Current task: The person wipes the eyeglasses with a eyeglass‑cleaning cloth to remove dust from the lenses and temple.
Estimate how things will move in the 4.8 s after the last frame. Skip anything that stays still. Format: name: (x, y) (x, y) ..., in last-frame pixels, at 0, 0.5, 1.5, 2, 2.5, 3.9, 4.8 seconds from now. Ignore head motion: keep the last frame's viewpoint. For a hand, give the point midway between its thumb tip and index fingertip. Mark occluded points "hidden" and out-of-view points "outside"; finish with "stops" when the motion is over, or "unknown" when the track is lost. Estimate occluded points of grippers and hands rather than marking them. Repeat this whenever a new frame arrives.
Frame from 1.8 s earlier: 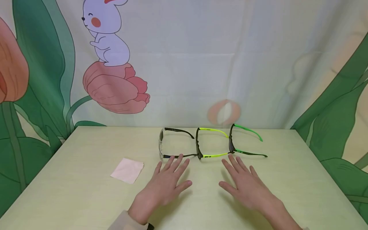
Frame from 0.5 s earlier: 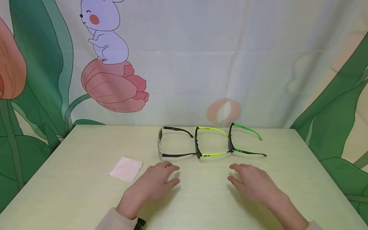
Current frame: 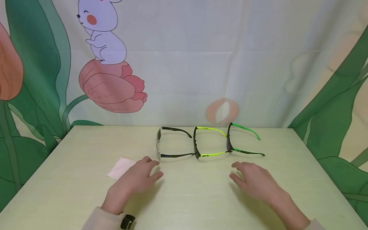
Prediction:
pink cleaning cloth: (122, 168) (128, 168) (140, 169) (144, 171) (146, 171) (163, 167) (166, 169)
left hand: (160, 163) (140, 161) (139, 168) (141, 169) (144, 167) (163, 164) (166, 166)
right hand: (222, 165) (223, 164) (223, 161) (223, 158) (228, 154) (227, 148) (226, 148)

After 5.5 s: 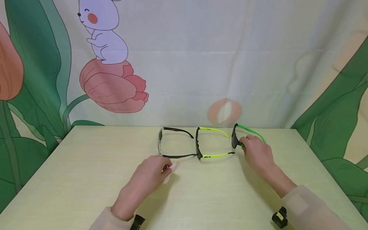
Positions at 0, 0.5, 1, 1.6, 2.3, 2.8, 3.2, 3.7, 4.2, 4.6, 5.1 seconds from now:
pink cleaning cloth: (171, 171) (174, 166) (177, 162) (179, 156) (184, 148) (191, 150) (195, 149) (201, 152) (206, 153) (210, 154) (205, 149)
black sunglasses with green temples: (237, 137) (235, 131) (227, 130) (217, 132) (206, 137) (200, 143) (198, 144) (198, 142) (197, 140) (197, 142) (199, 146)
left hand: (169, 165) (173, 160) (174, 157) (176, 151) (179, 143) (186, 145) (193, 146) (197, 148) (199, 151) (203, 154) (200, 151)
right hand: (232, 142) (233, 140) (232, 137) (226, 138) (219, 143) (214, 147) (211, 148) (211, 147) (211, 146) stops

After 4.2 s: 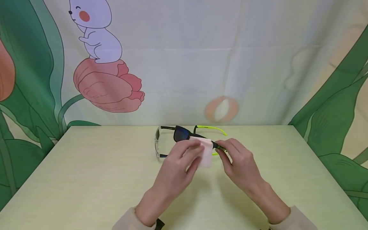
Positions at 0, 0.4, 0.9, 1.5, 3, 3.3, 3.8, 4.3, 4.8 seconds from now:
black sunglasses with green temples: (193, 139) (194, 141) (195, 144) (196, 145) (194, 144) (194, 146) stops

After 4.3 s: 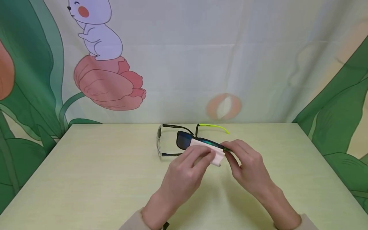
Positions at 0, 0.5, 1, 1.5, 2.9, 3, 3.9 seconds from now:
pink cleaning cloth: (210, 152) (208, 150) (208, 151) (199, 145) (190, 139) (191, 139) (188, 137)
black sunglasses with green temples: (198, 144) (198, 146) (198, 146) (203, 145) (203, 141) (203, 141) (207, 140)
left hand: (204, 152) (204, 152) (204, 153) (196, 146) (187, 141) stops
right hand: (214, 147) (213, 147) (214, 145) (217, 142) (221, 143) (220, 143) (226, 140)

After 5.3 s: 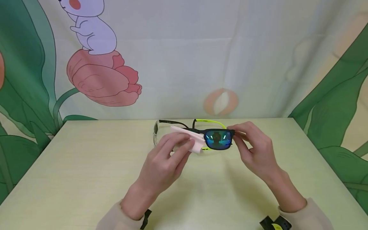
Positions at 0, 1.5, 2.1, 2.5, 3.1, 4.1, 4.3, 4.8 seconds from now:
pink cleaning cloth: (190, 139) (189, 135) (190, 133) (195, 140) (197, 150) (199, 151) stops
black sunglasses with green temples: (203, 137) (201, 137) (200, 138) (200, 144) (202, 148) (200, 148) stops
left hand: (188, 143) (189, 138) (189, 135) (191, 138) (192, 144) (193, 146) stops

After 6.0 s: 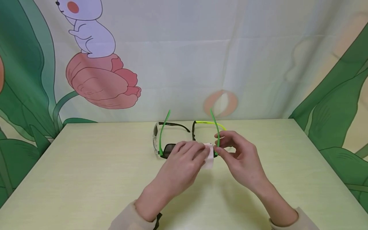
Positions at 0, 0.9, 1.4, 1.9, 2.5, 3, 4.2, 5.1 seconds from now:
pink cleaning cloth: (207, 155) (208, 154) (208, 155) (210, 158) (210, 157) (211, 158) (199, 151) (192, 150)
black sunglasses with green temples: (189, 149) (191, 147) (190, 149) (191, 151) (191, 152) (191, 152) (198, 146) (196, 149)
left hand: (200, 151) (198, 152) (198, 153) (200, 155) (200, 155) (200, 156) (192, 148) (184, 149)

